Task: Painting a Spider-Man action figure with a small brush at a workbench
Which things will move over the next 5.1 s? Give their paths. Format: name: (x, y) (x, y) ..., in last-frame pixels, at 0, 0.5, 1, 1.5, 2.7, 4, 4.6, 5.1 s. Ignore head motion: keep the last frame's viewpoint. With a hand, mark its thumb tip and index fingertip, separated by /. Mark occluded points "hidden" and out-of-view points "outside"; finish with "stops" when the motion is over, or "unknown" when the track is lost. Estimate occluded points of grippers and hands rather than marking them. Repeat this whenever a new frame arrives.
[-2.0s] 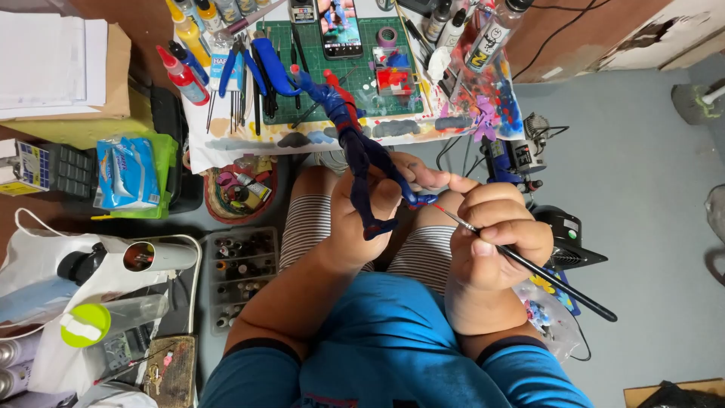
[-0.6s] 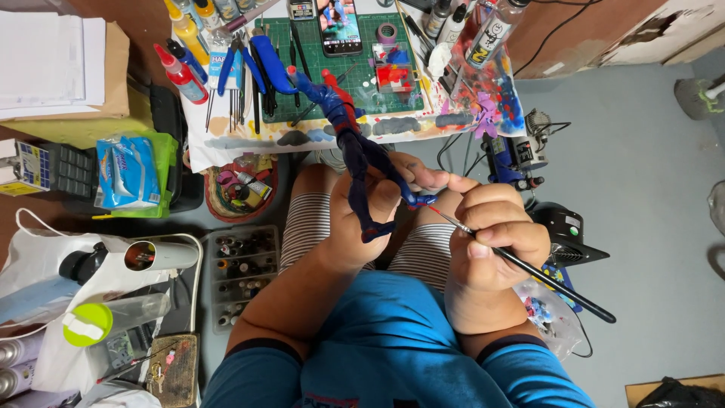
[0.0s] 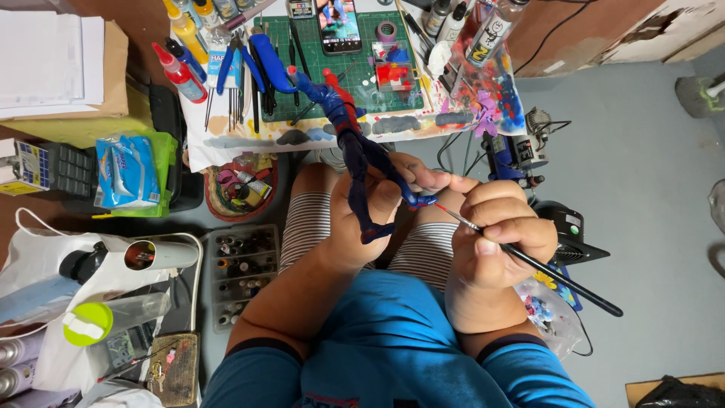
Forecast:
red and blue Spider-Man action figure: (349, 137) (349, 137) (349, 130) (350, 130) (348, 131) (347, 101) (346, 44) (359, 50)
black-handled fine paintbrush: (529, 260) (535, 254) (528, 264) (530, 263) (524, 271) (550, 214) (537, 243) (535, 243)
left hand: (395, 185)/(415, 181) (392, 186)/(413, 178) (391, 184)/(409, 177) (390, 184)/(410, 178) (385, 182)/(414, 180) (387, 132)/(398, 131) (363, 87)/(361, 99) (381, 90)/(386, 97)
right hand: (479, 240)/(491, 237) (488, 240)/(500, 237) (478, 244)/(491, 242) (482, 247)/(489, 241) (474, 253)/(485, 250) (524, 198)/(531, 196) (509, 222)/(517, 221) (510, 220)/(516, 220)

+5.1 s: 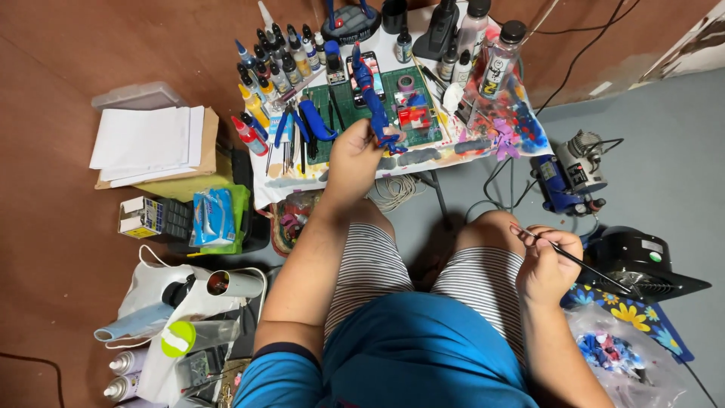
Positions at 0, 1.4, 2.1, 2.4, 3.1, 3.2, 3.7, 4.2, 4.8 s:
red and blue Spider-Man action figure: (372, 100) (387, 126) (413, 143) (419, 141) (398, 157) (395, 159) (390, 159) (387, 156) (345, 156)
black-handled fine paintbrush: (570, 257) (572, 260) (469, 176) (479, 167) (451, 202) (448, 203) (441, 205) (435, 207) (484, 135)
left hand: (393, 128)/(397, 133) (399, 151)/(404, 150) (399, 158)/(391, 152) (400, 164)/(400, 159) (413, 175)/(413, 178) (413, 178)/(411, 182) (406, 183)/(404, 190) (407, 184)/(401, 193) (364, 175)/(362, 172)
right hand: (540, 236)/(546, 236) (542, 233)/(548, 229) (423, 168)/(440, 159) (427, 170)/(446, 158) (409, 188)/(437, 184) (407, 190)/(434, 186) (403, 191)/(425, 188) (402, 200)/(422, 194) (457, 120)/(457, 121)

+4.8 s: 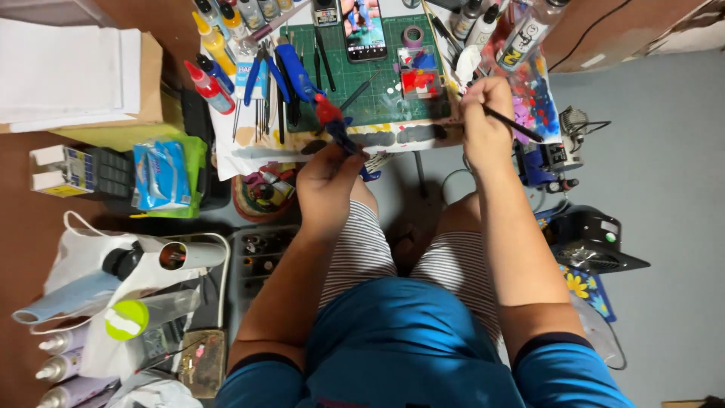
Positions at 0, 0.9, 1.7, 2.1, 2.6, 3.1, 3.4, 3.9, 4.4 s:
red and blue Spider-Man action figure: (336, 129) (331, 108) (404, 117) (429, 136) (431, 132) (428, 130) (427, 131) (342, 130) (317, 126)
black-handled fine paintbrush: (501, 118) (466, 71) (557, 227) (579, 277) (575, 278) (572, 275) (571, 274) (536, 144) (455, 85)
left hand: (358, 154)/(357, 151) (356, 138)/(355, 129) (418, 151)/(425, 151) (442, 174)/(447, 180) (444, 167)/(453, 171) (443, 165)/(453, 167) (442, 164)/(452, 165) (365, 159)/(365, 162) (343, 161)/(341, 170)
right hand: (471, 96)/(471, 96) (441, 75)/(436, 74) (521, 226)/(525, 214) (531, 265)/(534, 260) (523, 262)/(527, 257) (514, 255)/(519, 251) (510, 253)/(515, 250) (499, 128)/(492, 126) (433, 85)/(427, 82)

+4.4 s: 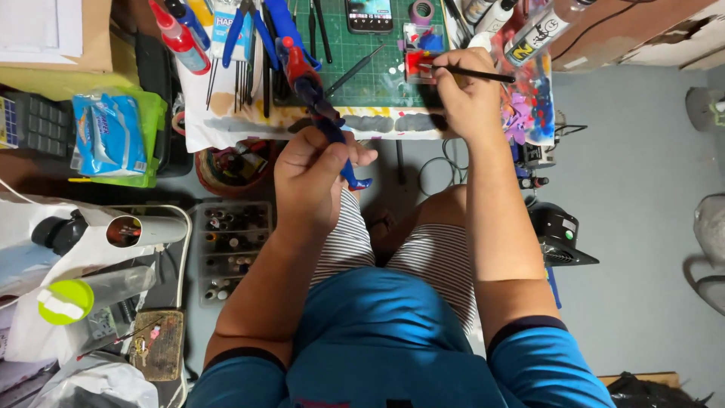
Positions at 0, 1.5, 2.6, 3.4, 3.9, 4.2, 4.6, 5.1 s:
red and blue Spider-Man action figure: (318, 104) (403, 134) (407, 136) stops
black-handled fine paintbrush: (466, 73) (558, 246) (550, 278) (552, 276) (550, 276) (549, 278) (550, 277) (554, 273)
left hand: (344, 148)/(341, 158) (417, 170)/(419, 181) (420, 177)/(425, 178) stops
right hand: (442, 70)/(436, 65) (513, 250)/(516, 238) (494, 262)/(492, 256) (495, 261)/(494, 256) (493, 260)/(492, 254) (492, 263)/(491, 257) (492, 261)/(491, 255) (497, 260)/(497, 254)

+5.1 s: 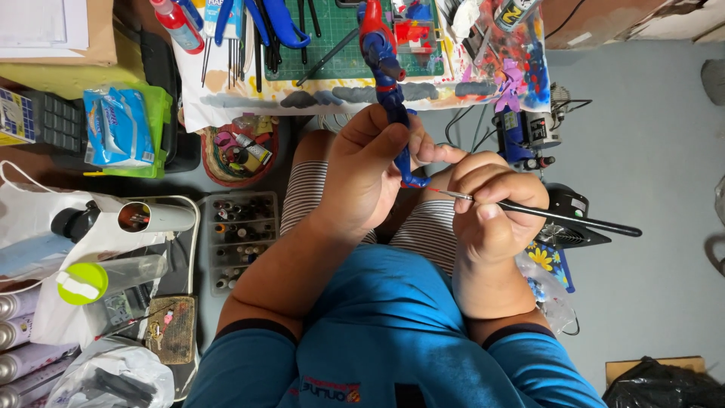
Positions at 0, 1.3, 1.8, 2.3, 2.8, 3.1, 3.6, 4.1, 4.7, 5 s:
red and blue Spider-Man action figure: (387, 88) (386, 90) (388, 91) (383, 104) stops
black-handled fine paintbrush: (536, 212) (531, 213) (535, 212) (536, 227) (536, 231) (537, 228) stops
left hand: (400, 128)/(408, 131) (400, 130)/(406, 136) (400, 131)/(406, 137) (399, 143)/(411, 145) (400, 143)/(416, 142) (398, 144)/(416, 144) (396, 144)/(416, 147) stops
right hand: (479, 204)/(480, 200) (476, 205)/(476, 201) (478, 205)/(479, 201) (480, 218)/(479, 214) (475, 223)/(476, 219) (481, 219)/(479, 215) (482, 218)/(482, 214) (485, 214)/(485, 209) (481, 218)/(481, 214) (485, 215)/(486, 210)

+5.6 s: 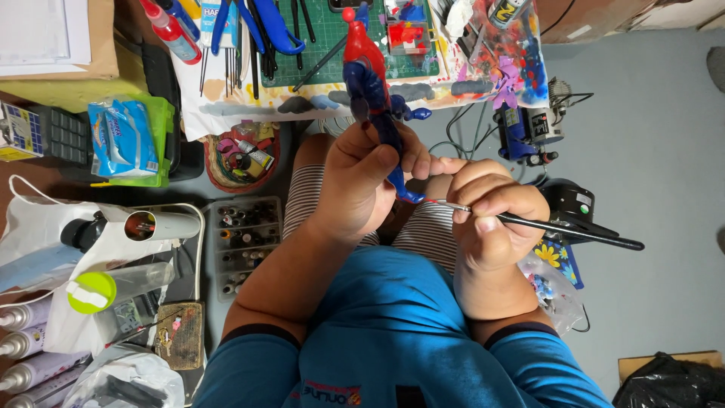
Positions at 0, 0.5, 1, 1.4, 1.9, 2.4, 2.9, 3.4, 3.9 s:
red and blue Spider-Man action figure: (377, 110) (379, 110) (388, 109) (400, 108) (402, 104) (401, 104) stops
black-handled fine paintbrush: (535, 223) (537, 222) (546, 203) (552, 224) (539, 233) (536, 233) (535, 233) (534, 233) (541, 233)
left hand: (391, 149)/(408, 152) (393, 150)/(410, 153) (392, 150)/(415, 155) (397, 146)/(426, 158) (399, 143)/(428, 156) (399, 142)/(428, 154) (398, 144)/(427, 157) (396, 144)/(426, 156) (396, 145)/(426, 164)
right hand: (478, 217)/(479, 212) (481, 214)/(482, 209) (500, 210)/(503, 204) (497, 218)/(494, 214) (484, 222)/(481, 218) (479, 222)/(478, 217) (479, 223)/(478, 218) (476, 222)/(476, 217) (485, 226)/(482, 218)

